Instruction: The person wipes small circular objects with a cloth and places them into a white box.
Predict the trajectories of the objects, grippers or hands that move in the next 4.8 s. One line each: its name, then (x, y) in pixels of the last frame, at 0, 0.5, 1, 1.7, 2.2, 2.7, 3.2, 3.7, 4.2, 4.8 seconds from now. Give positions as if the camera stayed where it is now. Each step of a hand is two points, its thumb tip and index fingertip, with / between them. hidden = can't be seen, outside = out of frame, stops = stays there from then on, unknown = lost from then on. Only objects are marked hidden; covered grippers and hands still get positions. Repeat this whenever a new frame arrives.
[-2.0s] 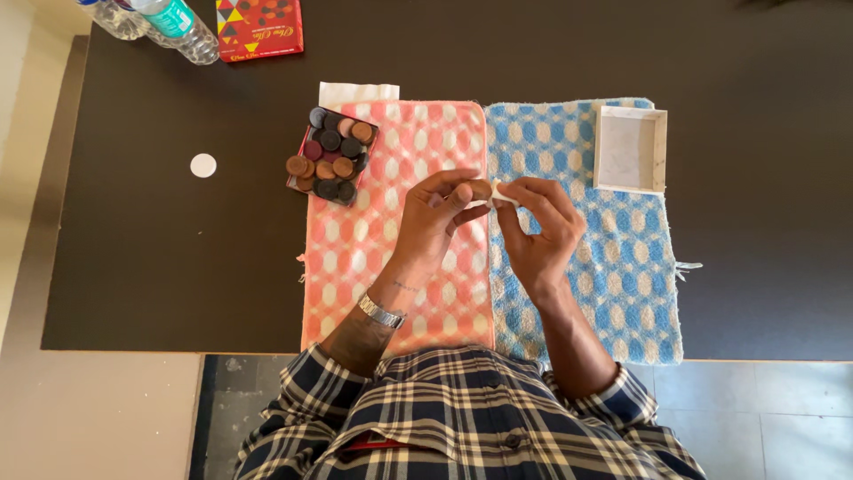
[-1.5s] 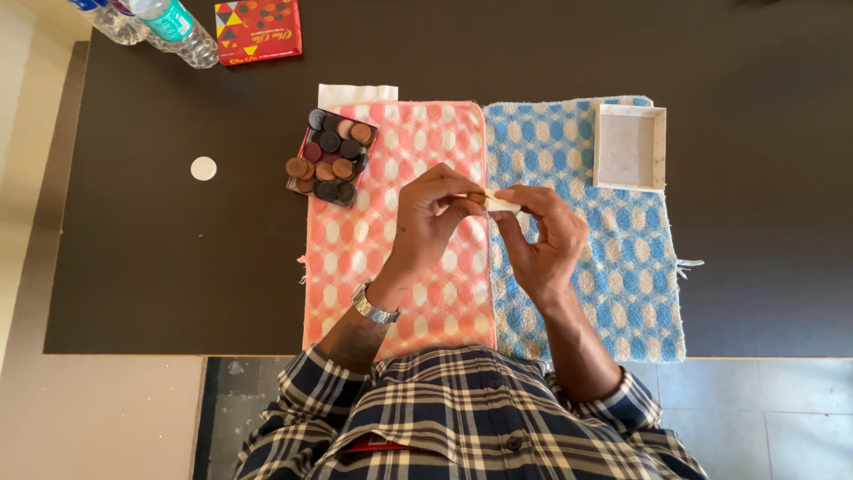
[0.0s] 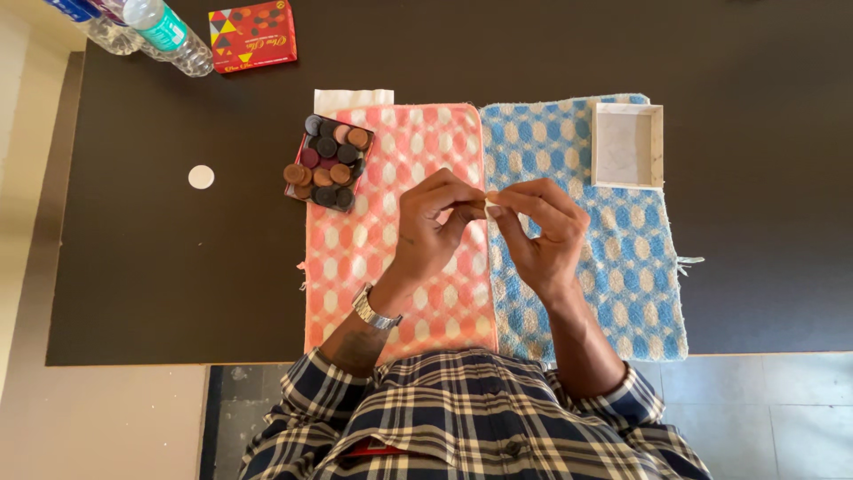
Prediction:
brown wooden carrom coin: (477, 204) (474, 203) (472, 203) (477, 201) (474, 201) (472, 201) (468, 195) (465, 189) (462, 184) (467, 177)
small white wiping tissue: (492, 204) (497, 209) (492, 206) (490, 201) (488, 211) (488, 206) (494, 209) (488, 214) (486, 203) (479, 189)
left hand: (477, 203)/(484, 195) (473, 200)/(474, 194) (472, 201)/(474, 193) (474, 204)/(480, 197) (475, 197)/(488, 193) (480, 201)/(478, 198) (486, 218)/(485, 213) (481, 219)/(485, 212) (461, 184)/(465, 180) (430, 174)/(466, 161)
right hand: (495, 203)/(497, 195) (494, 207)/(494, 199) (489, 211)/(491, 199) (493, 204)/(501, 200) (492, 207)/(498, 205) (492, 206)/(494, 201) (494, 198)/(495, 199) (493, 198)/(496, 201) (482, 209)/(488, 199) (482, 193)/(484, 180)

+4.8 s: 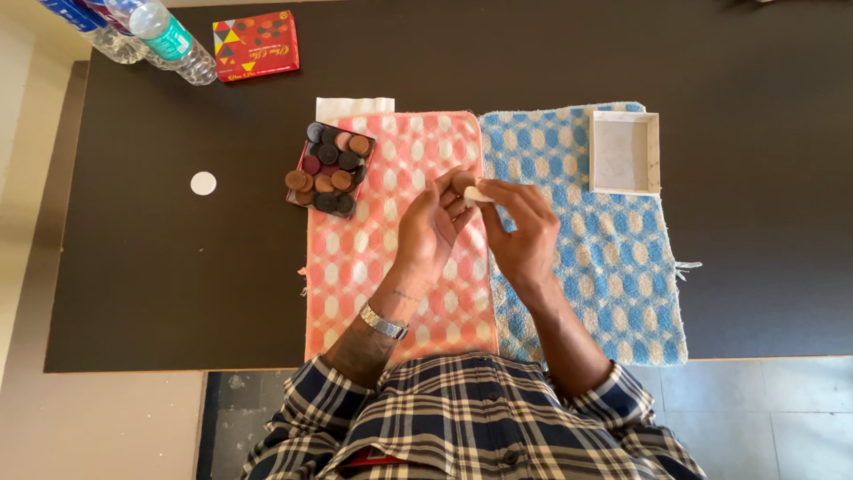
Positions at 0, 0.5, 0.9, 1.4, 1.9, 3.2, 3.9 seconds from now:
small white wiping tissue: (476, 195) (474, 193) (484, 193) (523, 196) (495, 188) (477, 205) (484, 204)
left hand: (427, 180)/(463, 167) (426, 181)/(473, 171) (458, 195)/(474, 178) (455, 188)/(464, 169) (471, 202)/(471, 177) (466, 202)/(465, 179) (455, 198)/(453, 176)
right hand: (479, 198)/(481, 185) (480, 196)/(478, 186) (486, 191)/(489, 183) (525, 194)/(534, 179) (503, 193)/(504, 178) (477, 209)/(476, 199) (483, 206)/(484, 196)

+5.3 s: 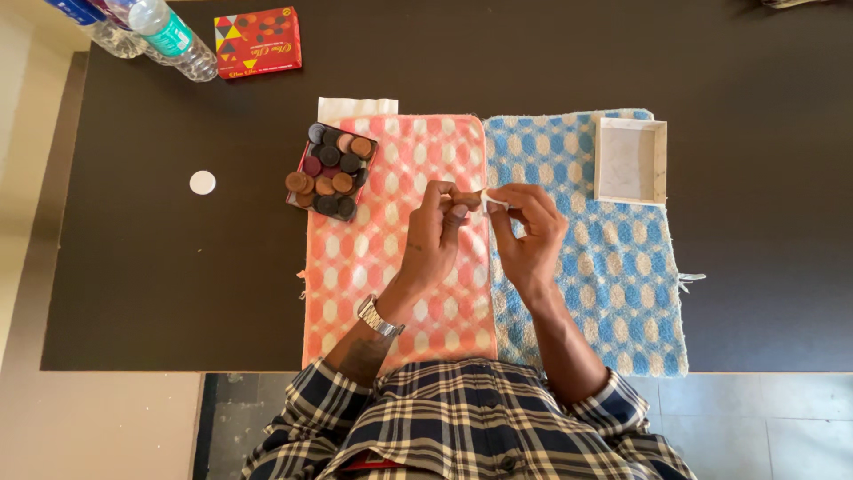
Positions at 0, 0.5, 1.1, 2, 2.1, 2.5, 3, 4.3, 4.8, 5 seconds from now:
brown wooden carrom coin: (467, 199) (450, 189) (398, 189) (403, 187) stops
small white wiping tissue: (493, 201) (513, 192) (579, 191) (492, 204) (501, 178) (488, 176) (459, 197) (449, 221) (457, 190) (440, 237)
shallow white box: (630, 161) (630, 161) (610, 153) (465, 205) (469, 207) (479, 217) (477, 222) (478, 217) (484, 211) (472, 194)
left hand: (463, 202)/(460, 195) (446, 188)/(444, 185) (400, 182)/(391, 186) (397, 164)/(472, 140) (404, 168)/(472, 143) (425, 174)/(491, 152) (416, 167)/(499, 157) (399, 162)/(507, 146) (396, 157)/(514, 141) (391, 151)/(503, 129)
right hand: (491, 199)/(491, 191) (513, 188)/(509, 184) (594, 197)/(588, 185) (495, 211)/(500, 191) (508, 186)/(516, 169) (488, 174)/(491, 170) (477, 205)/(472, 184) (453, 232)/(448, 229) (456, 206)/(452, 204) (449, 239)/(443, 240)

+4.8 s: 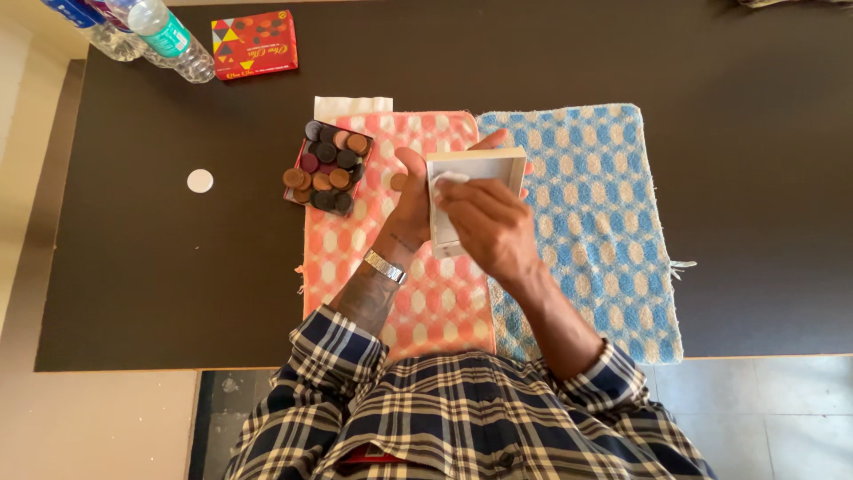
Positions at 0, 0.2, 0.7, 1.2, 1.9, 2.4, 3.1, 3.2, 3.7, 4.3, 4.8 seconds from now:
small white wiping tissue: (449, 183) (434, 231) (479, 191) (488, 173) (501, 148) (507, 136) (510, 131) (504, 134) (507, 132) (492, 165) (463, 204)
shallow white box: (476, 201) (464, 184) (495, 154) (604, 160) (495, 161) (498, 179) (498, 175) (494, 175) (492, 165) (484, 154) (484, 151)
left hand: (388, 151)/(505, 134) (383, 146)/(494, 122) (444, 166)/(540, 105) (565, 241)/(650, 129) (443, 108)/(521, 93) (457, 131)/(515, 113) (457, 144)/(516, 102) (456, 146)/(513, 102) (458, 163)/(516, 102) (451, 167)/(497, 105) (441, 171)/(496, 107)
right hand: (449, 199)/(445, 197) (444, 233)/(437, 234) (479, 212)/(480, 209) (512, 192)/(520, 184) (509, 159)/(508, 151) (517, 135)/(517, 126) (513, 136)/(519, 122) (512, 145)/(517, 134) (516, 141)/(520, 128) (499, 170)/(501, 157) (481, 203)/(484, 190)

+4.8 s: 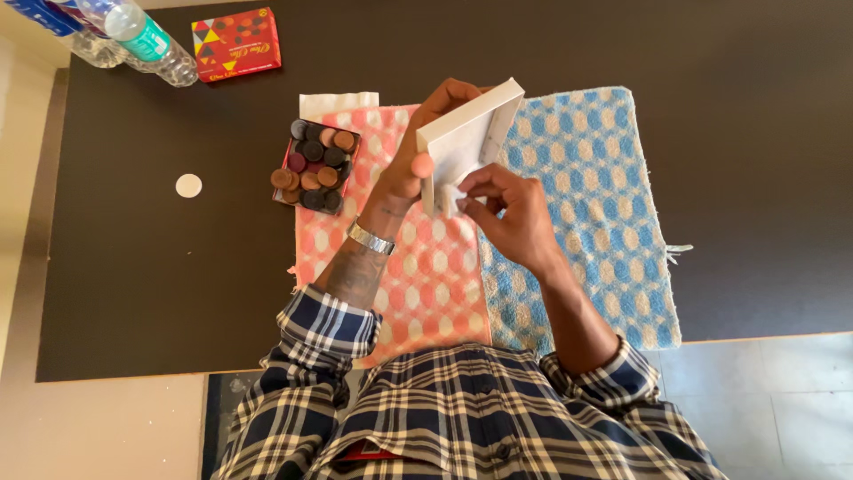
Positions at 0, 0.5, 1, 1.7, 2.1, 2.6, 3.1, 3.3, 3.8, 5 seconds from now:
small white wiping tissue: (452, 199) (439, 205) (440, 206) (470, 152) (474, 154) (443, 175) (462, 162) (466, 159) (486, 171) (463, 157)
shallow white box: (469, 144) (470, 149) (463, 145) (470, 139) (472, 142) (464, 135) (465, 135) (468, 136) (457, 153) (465, 161)
left hand: (425, 166)/(480, 98) (409, 156)/(477, 98) (396, 155)/(476, 100) (387, 153)/(484, 97) (391, 150)/(487, 94) (392, 155)/(494, 70) (389, 155)/(494, 76) (396, 160)/(497, 81) (394, 135)/(458, 124) (391, 152)/(474, 114)
right hand: (470, 197)/(472, 184) (455, 210)/(458, 197) (454, 214)/(455, 200) (479, 161)/(480, 157) (481, 158)/(481, 150) (451, 184)/(454, 170) (451, 176)/(471, 145) (459, 167)/(473, 147) (507, 161)/(502, 144) (475, 173)/(467, 161)

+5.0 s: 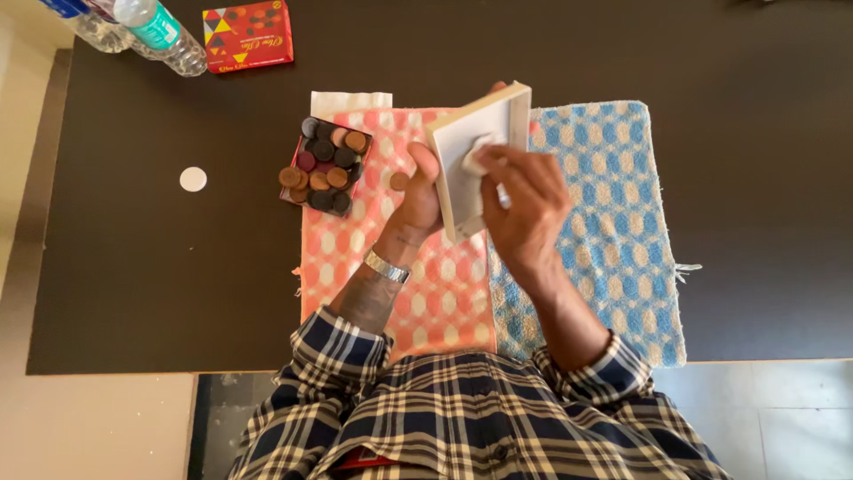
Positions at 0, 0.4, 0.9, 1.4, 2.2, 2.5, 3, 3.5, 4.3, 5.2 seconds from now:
small white wiping tissue: (478, 156) (495, 136) (499, 138) (472, 169) (461, 183) (470, 177) (484, 175) (485, 179) (457, 203) (448, 178)
shallow white box: (480, 160) (483, 168) (489, 171) (489, 179) (471, 173) (474, 174) (478, 176) (474, 175) (471, 167) (477, 179)
left hand: (406, 148)/(491, 112) (415, 151)/(502, 111) (422, 130)/(506, 110) (421, 134)/(500, 135) (414, 135)/(478, 136) (413, 136)/(479, 136) (418, 138)/(479, 140) (417, 137)/(478, 135) (410, 131)/(481, 128) (413, 136)/(472, 136)
right hand: (490, 173)/(483, 160) (501, 146)/(498, 133) (505, 153)/(496, 142) (478, 180)/(469, 170) (468, 187)/(461, 183) (480, 186)/(474, 175) (494, 187)/(488, 176) (494, 189)/(491, 175) (461, 210)/(455, 203) (452, 199)/(449, 187)

